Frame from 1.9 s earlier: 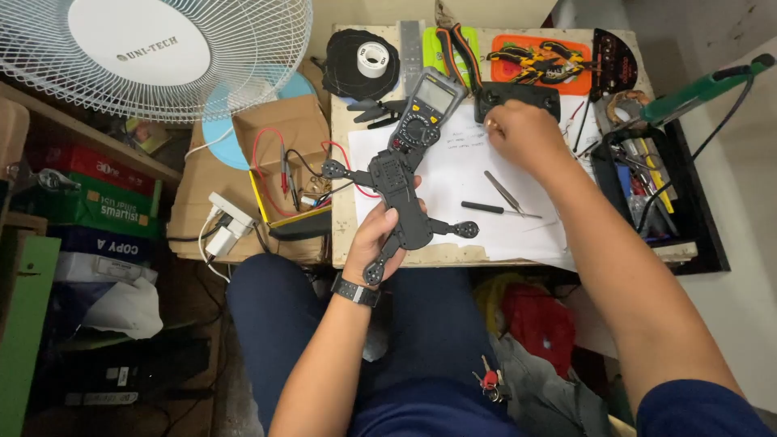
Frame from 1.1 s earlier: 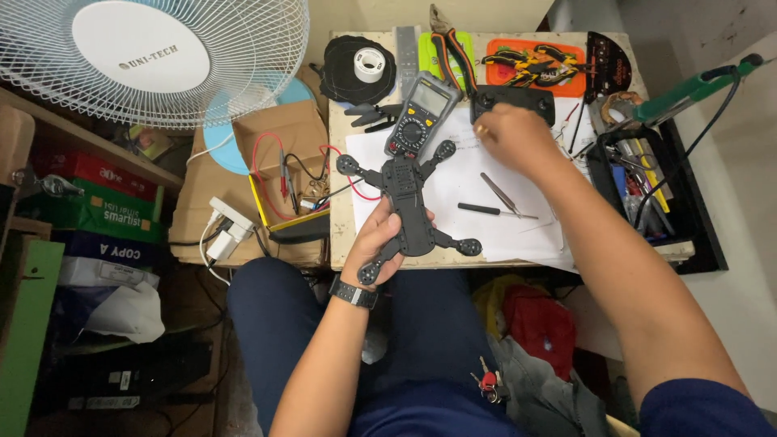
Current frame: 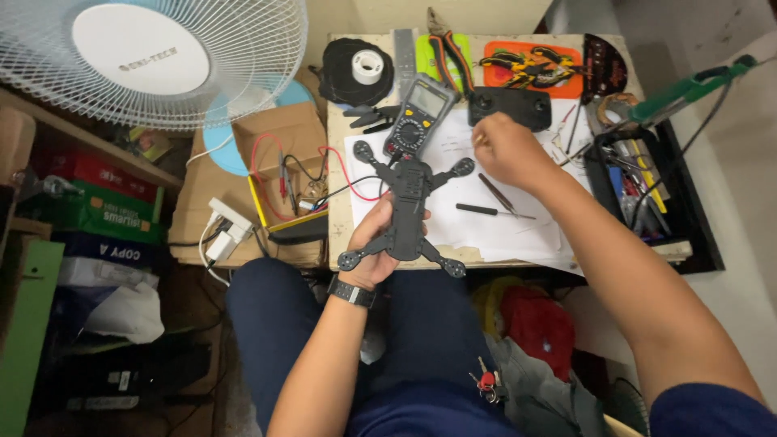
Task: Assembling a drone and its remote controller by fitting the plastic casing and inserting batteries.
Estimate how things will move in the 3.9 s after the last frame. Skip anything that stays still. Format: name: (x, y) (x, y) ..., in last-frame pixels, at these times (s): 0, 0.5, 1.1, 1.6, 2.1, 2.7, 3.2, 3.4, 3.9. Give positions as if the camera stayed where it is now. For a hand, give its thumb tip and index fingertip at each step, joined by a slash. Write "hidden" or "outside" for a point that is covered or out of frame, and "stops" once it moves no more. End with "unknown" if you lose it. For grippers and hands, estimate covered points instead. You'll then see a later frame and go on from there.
black quadcopter drone body: (408, 209) (413, 218) (417, 226) (417, 226) (417, 227) (415, 228) (419, 212) stops
gold precision screwdriver: (480, 138) (440, 207) (418, 201) (418, 201) (419, 202) (425, 207) (477, 182) (460, 186) (435, 193)
left hand: (387, 205)/(408, 195) (398, 213)/(408, 202) (405, 208)/(418, 202) (404, 207)/(419, 202) (404, 208)/(419, 203) (402, 205)/(417, 199) (407, 212)/(415, 191) stops
right hand: (482, 149)/(477, 138) (438, 211)/(424, 206) (421, 199)/(409, 197) (421, 202)/(410, 200) (421, 202)/(414, 200) (419, 206)/(408, 202) (447, 197)/(446, 166) (438, 203)/(440, 165) (421, 206)/(424, 166)

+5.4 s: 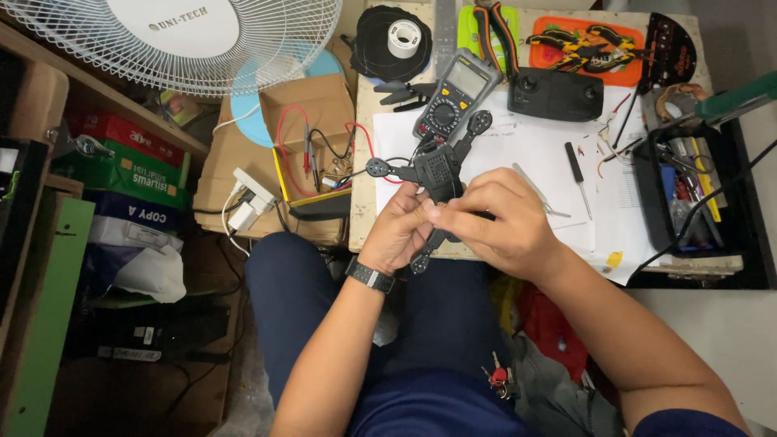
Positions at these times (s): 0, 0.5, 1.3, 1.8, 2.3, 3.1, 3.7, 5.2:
gold precision screwdriver: (442, 208) (440, 209) (448, 204) (553, 118) (526, 126) (521, 130) (523, 128) (490, 205)
left hand: (430, 205)/(430, 181) (435, 198)/(435, 174) (435, 198)/(433, 183) (431, 197)/(437, 167) (434, 205)/(443, 171) (432, 204)/(444, 172) (437, 210)/(446, 176) (431, 199)/(435, 166)
right hand: (450, 208)/(433, 215) (447, 209)/(438, 200) (454, 202)/(446, 190) (540, 130)/(535, 120) (524, 126)/(518, 123) (527, 135)/(527, 128) (527, 138)/(529, 128) (486, 205)/(476, 206)

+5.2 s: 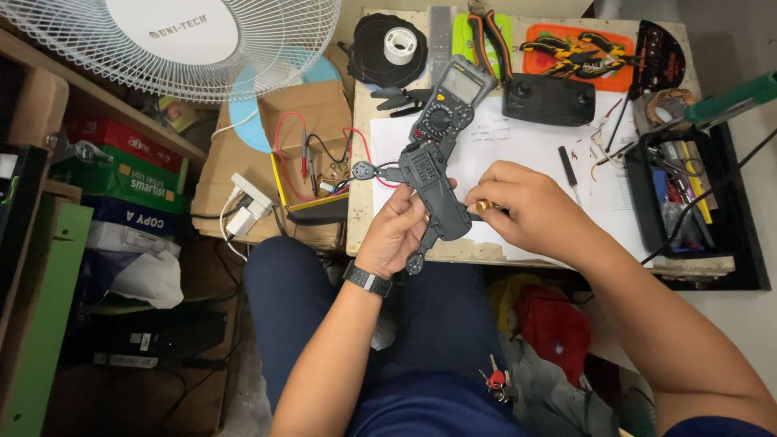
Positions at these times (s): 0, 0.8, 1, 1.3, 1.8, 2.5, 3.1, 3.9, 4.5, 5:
black quadcopter drone body: (435, 191) (431, 186) (431, 187) (431, 187) (428, 186) (427, 185) (425, 183) stops
gold precision screwdriver: (482, 206) (515, 190) (509, 189) (504, 191) (492, 193) (476, 196) (485, 189) (475, 191) (555, 116) (512, 131)
right hand: (479, 206)/(469, 207) (483, 198)/(487, 166) (480, 195)/(481, 166) (476, 195)/(475, 167) (478, 201)/(458, 170) (481, 196)/(474, 176) (479, 190)/(480, 162) (475, 191)/(465, 177) (535, 125)/(535, 113) (515, 129)/(509, 128)

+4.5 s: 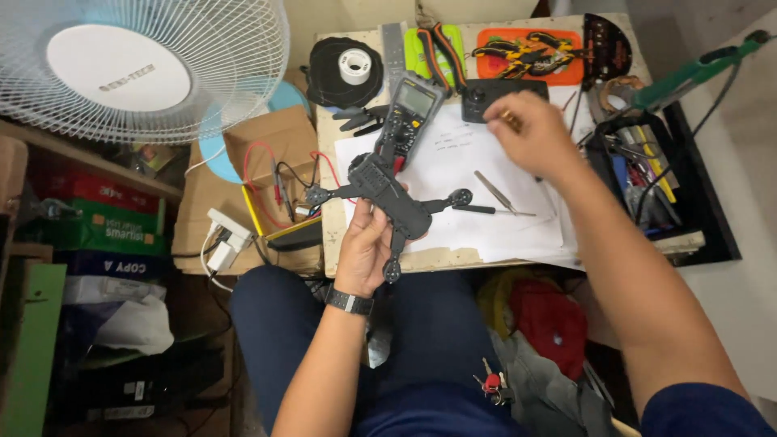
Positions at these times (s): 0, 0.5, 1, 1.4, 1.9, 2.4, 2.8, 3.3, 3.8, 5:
black quadcopter drone body: (390, 197) (390, 198) (392, 194) (386, 196) (389, 183) stops
gold precision screwdriver: (510, 119) (475, 136) (490, 151) (428, 228) (412, 227) (404, 228) (408, 224) (413, 219) (415, 217) (409, 230)
right hand: (492, 130)/(490, 119) (477, 134)/(472, 134) (474, 161)/(467, 153) (418, 229)/(409, 230) (413, 224)/(397, 227) (410, 223)/(406, 230) (410, 228)/(406, 231) (417, 224)/(413, 217) (418, 221)/(412, 210) (413, 226)/(407, 224)

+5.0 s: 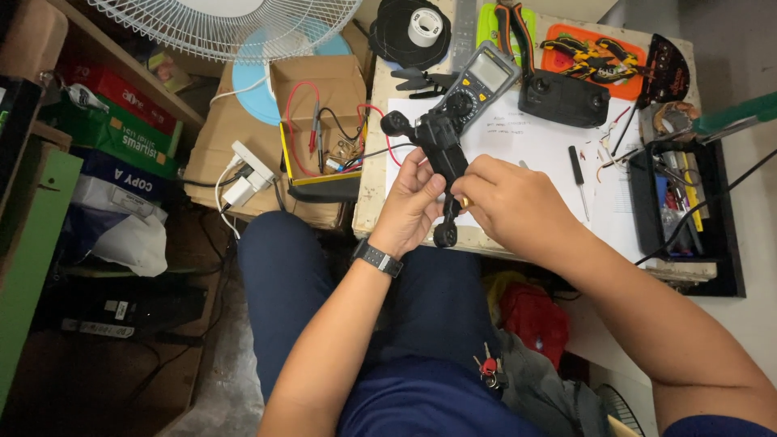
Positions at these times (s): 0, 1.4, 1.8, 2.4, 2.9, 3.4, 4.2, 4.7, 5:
black quadcopter drone body: (446, 155) (442, 159) (440, 157) (441, 156) (438, 156) (437, 157) (438, 172) (447, 173) (450, 177)
gold precision screwdriver: (464, 200) (473, 179) (464, 189) (468, 192) (466, 193) (470, 191) (590, 133) hidden hidden
metal tweezers: (540, 173) (540, 173) (540, 173) (540, 173) (540, 173) (540, 173) (540, 173) (540, 178) (557, 182)
small black-handled screwdriver: (525, 200) (525, 200) (525, 200) (525, 200) (525, 200) (525, 200) (525, 200) (501, 188) (543, 169)
small black-handled screwdriver: (578, 175) (578, 175) (578, 175) (578, 175) (578, 175) (578, 175) (578, 175) (578, 175) (578, 155)
left hand: (439, 175)/(434, 151) (443, 177)/(437, 152) (443, 176)/(436, 152) (442, 177)/(436, 154) (441, 178)/(434, 151) (441, 178)/(433, 148) (433, 188)/(425, 162) (442, 186)/(439, 149) (440, 193)/(438, 156)
right hand: (469, 197)/(463, 193) (477, 177)/(482, 150) (465, 185)/(465, 157) (471, 190)/(474, 166) (469, 191)/(475, 166) (471, 190)/(472, 166) (575, 136)/(561, 119) (513, 198)/(508, 187) (553, 180)/(553, 182)

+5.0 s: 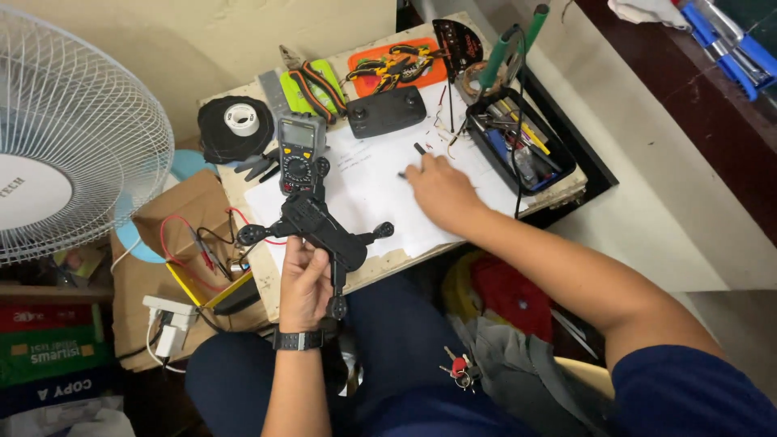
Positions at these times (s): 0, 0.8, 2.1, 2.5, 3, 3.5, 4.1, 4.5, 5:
black quadcopter drone body: (324, 231) (332, 227) (346, 223) (351, 197) (354, 192) (317, 208) (366, 216) (369, 206) (379, 213)
metal tweezers: (411, 185) (460, 167) stops
small black-handled screwdriver: (403, 176) (453, 168) stops
small black-handled screwdriver: (421, 151) (448, 140) stops
left hand: (321, 250)/(306, 219) (334, 243)/(319, 221) (362, 258)/(312, 225) (303, 265)/(272, 245) (343, 260)/(298, 230) (310, 244)/(281, 222) (335, 233)/(347, 217) (288, 239)/(278, 206) (310, 205)/(263, 171)
right hand: (414, 181)/(417, 181) (385, 200)/(372, 188) (370, 232)/(346, 216) (365, 199)/(349, 207) (371, 176)/(359, 206) (343, 250)/(336, 235) (380, 228)/(348, 187) (382, 222)/(361, 196) (388, 226)/(366, 200)

